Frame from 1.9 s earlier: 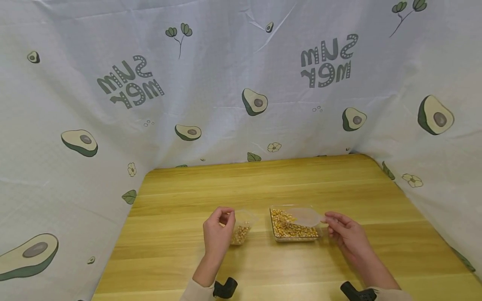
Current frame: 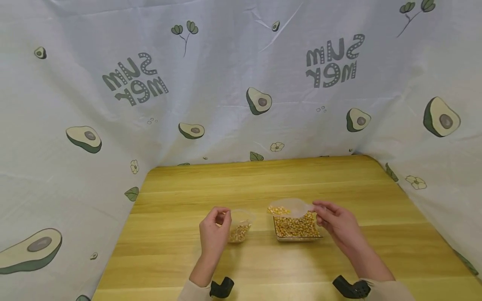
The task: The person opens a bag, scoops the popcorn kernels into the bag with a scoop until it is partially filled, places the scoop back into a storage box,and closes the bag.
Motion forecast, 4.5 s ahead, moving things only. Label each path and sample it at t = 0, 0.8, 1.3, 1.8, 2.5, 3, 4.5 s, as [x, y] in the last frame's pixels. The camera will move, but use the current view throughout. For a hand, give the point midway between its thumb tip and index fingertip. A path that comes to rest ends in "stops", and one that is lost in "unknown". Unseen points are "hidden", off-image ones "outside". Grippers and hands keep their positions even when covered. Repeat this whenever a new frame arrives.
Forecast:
translucent plastic scoop: [291, 208] [259, 207] [252, 209] [250, 211] [267, 209] [277, 208] [308, 216]
right hand: [324, 206] [290, 200] [279, 201] [278, 203] [297, 203] [311, 203] [339, 213]

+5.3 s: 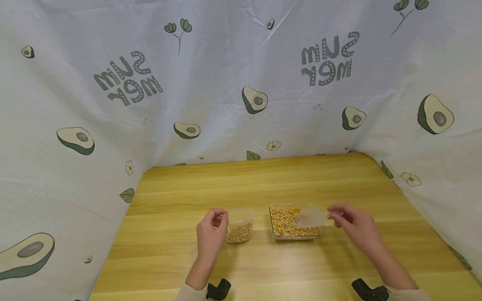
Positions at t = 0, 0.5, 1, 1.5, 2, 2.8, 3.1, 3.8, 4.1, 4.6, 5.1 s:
translucent plastic scoop: [312, 217] [309, 220] [306, 223] [303, 222] [302, 222] [304, 219] [302, 215] [295, 209] [290, 208] [278, 206] [263, 209]
right hand: [340, 213] [335, 217] [333, 221] [331, 221] [329, 221] [333, 218] [334, 215] [326, 209] [321, 207] [308, 205] [294, 203]

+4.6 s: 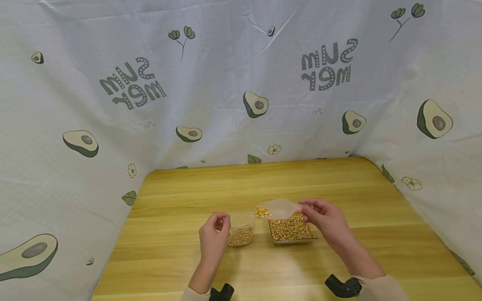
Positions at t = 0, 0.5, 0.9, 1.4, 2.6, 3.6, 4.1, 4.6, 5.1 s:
translucent plastic scoop: [279, 209] [264, 211] [260, 211] [257, 212] [261, 212] [279, 211] [290, 216] [291, 224] [292, 226]
right hand: [309, 207] [294, 206] [290, 204] [285, 205] [292, 205] [313, 209] [322, 214] [323, 220] [324, 222]

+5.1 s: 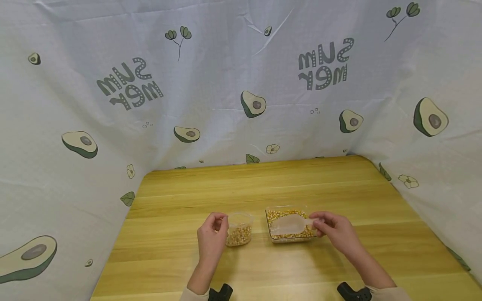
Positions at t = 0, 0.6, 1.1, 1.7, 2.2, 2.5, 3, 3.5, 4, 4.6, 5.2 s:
translucent plastic scoop: [291, 225] [301, 223] [305, 221] [308, 220] [304, 222] [301, 225] [297, 225] [295, 225] [293, 224] [294, 221] [293, 217]
right hand: [322, 220] [332, 220] [337, 217] [336, 218] [332, 220] [328, 222] [325, 222] [322, 222] [321, 222] [322, 221] [324, 218]

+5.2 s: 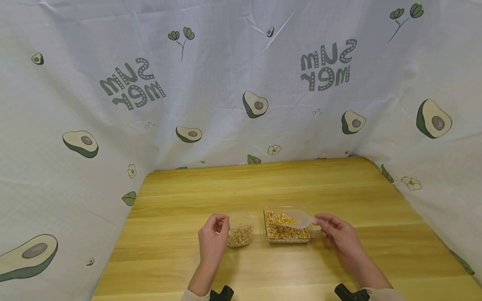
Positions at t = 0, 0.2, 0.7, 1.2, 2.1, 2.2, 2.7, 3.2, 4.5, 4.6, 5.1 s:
translucent plastic scoop: [294, 218] [294, 218] [289, 215] [283, 212] [265, 212] [262, 213] [254, 213] [253, 213] [251, 214] [251, 214] [256, 213]
right hand: [325, 220] [325, 219] [321, 215] [315, 210] [295, 208] [293, 207] [286, 205] [283, 203] [278, 205] [279, 205] [287, 206]

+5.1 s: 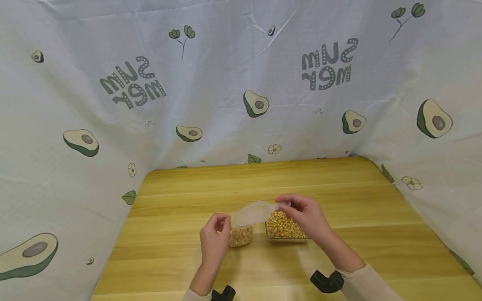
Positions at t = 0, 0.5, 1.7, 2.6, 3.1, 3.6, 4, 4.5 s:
translucent plastic scoop: [256, 212] [268, 211] [296, 214] [305, 220] [302, 223] [295, 224] [293, 225] [289, 224]
right hand: [288, 206] [301, 205] [328, 212] [336, 215] [329, 220] [322, 221] [322, 222] [317, 221]

